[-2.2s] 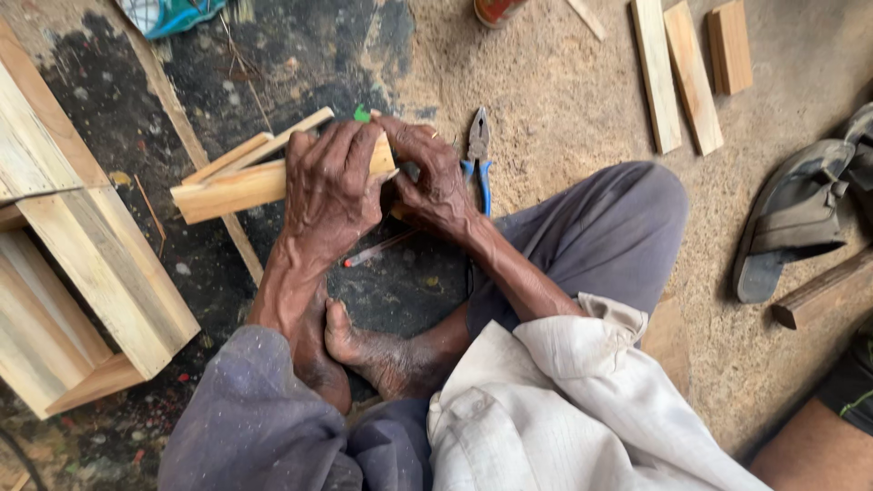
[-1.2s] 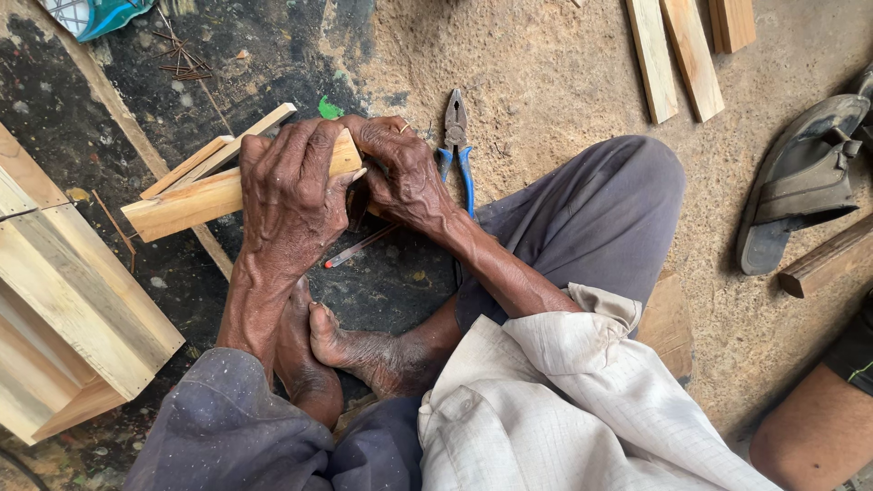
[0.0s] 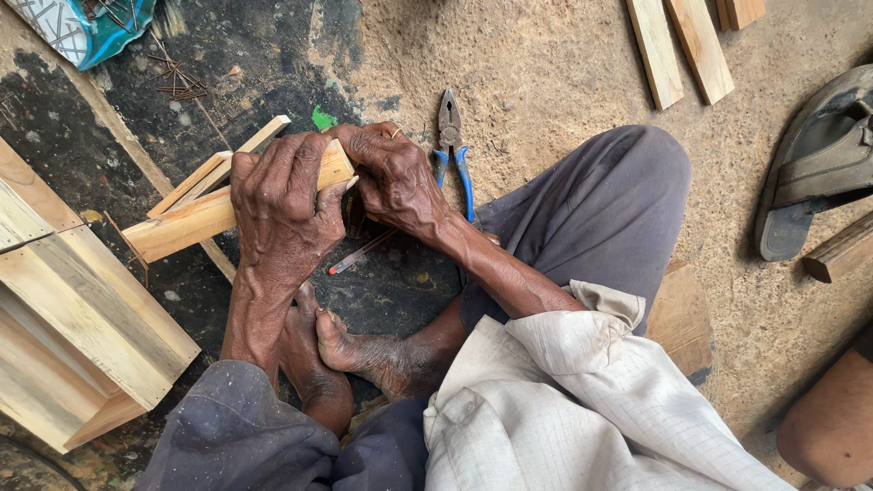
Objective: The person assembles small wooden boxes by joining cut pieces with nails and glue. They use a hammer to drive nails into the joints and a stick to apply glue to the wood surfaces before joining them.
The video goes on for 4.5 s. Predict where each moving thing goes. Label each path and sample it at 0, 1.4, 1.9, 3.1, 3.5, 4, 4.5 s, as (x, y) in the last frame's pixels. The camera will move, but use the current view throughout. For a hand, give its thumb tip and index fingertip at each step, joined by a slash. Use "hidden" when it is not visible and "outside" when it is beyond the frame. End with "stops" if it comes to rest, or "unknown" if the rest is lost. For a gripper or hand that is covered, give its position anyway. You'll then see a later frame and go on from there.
L-shaped wooden slat assembly: (224, 211) (235, 198) (243, 193) stops
hammer with wooden handle: (368, 215) (412, 219) (458, 181) (422, 173) (412, 160) (410, 162) (426, 171)
left hand: (340, 181)/(324, 136) (349, 170)/(337, 128) (341, 168)/(343, 127) (348, 165)/(343, 128) (354, 168)/(347, 135) (364, 157)/(348, 142) (354, 158)/(346, 136)
right hand: (353, 170)/(327, 139) (423, 244)/(419, 217) (456, 189)/(455, 166) (423, 181)/(409, 166) (429, 193)/(394, 160) (416, 187)/(395, 163) (434, 182)/(422, 163)

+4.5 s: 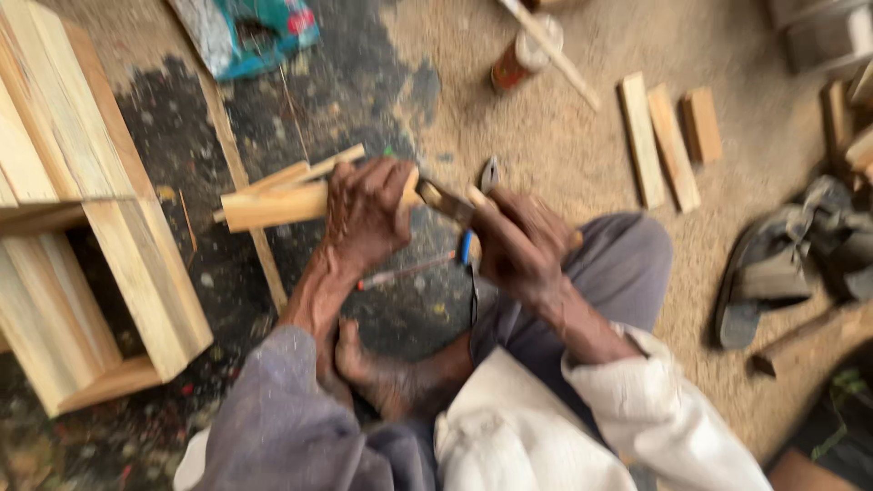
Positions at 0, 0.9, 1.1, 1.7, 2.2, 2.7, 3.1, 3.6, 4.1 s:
L-shaped wooden slat assembly: (311, 202) (311, 203) (312, 203) (308, 223) (340, 221) (310, 175) (301, 280) (318, 244) (202, 271)
hammer with wooden handle: (471, 211) (464, 206) (458, 205) (440, 251) (438, 256) (479, 248) stops
left hand: (408, 193)/(408, 174) (402, 194)/(406, 172) (415, 194)/(410, 173) (368, 222)/(365, 181) (362, 226)/(351, 194) (299, 202)/(267, 168) (232, 293)/(181, 271) (273, 270)/(260, 240) (196, 331)/(148, 304)
right hand: (482, 218)/(481, 198) (463, 219)/(460, 194) (464, 223)/(452, 199) (445, 266)/(459, 211) (440, 268)/(429, 227) (409, 267)/(403, 219) (379, 269)/(363, 255) (359, 213)/(346, 213) (303, 163)/(287, 168)

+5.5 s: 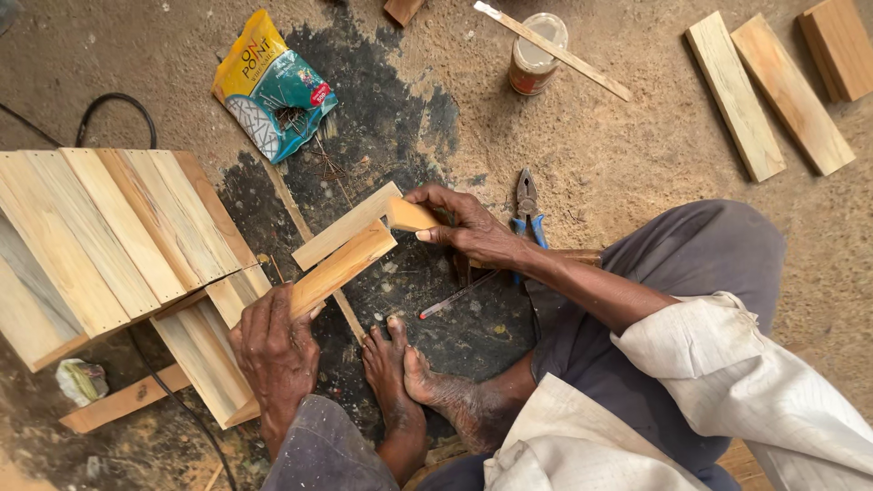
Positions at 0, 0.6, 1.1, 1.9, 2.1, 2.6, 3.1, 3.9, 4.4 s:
L-shaped wooden slat assembly: (334, 270) (354, 269) (377, 255) (327, 292) (325, 292) (326, 293) (326, 293) (336, 291) (344, 284)
short wooden slat: (412, 215) (416, 229) (415, 231) (414, 232) (413, 233) (413, 234) (413, 236) (423, 224) (425, 224)
left hand: (305, 316)/(286, 285) (319, 308)/(305, 281) (415, 272)/(385, 229) (418, 253)/(393, 224) (417, 252)/(394, 225) (418, 253)/(393, 225) (417, 250)/(395, 224) (419, 253)/(403, 215) (432, 242)/(416, 207)
right hand: (419, 238)/(405, 205) (429, 237)/(401, 215) (431, 242)/(404, 217) (422, 242)/(402, 220) (422, 242)/(403, 219) (417, 240)/(402, 218) (423, 240)/(403, 217) (441, 233)/(417, 210) (450, 232)/(416, 210)

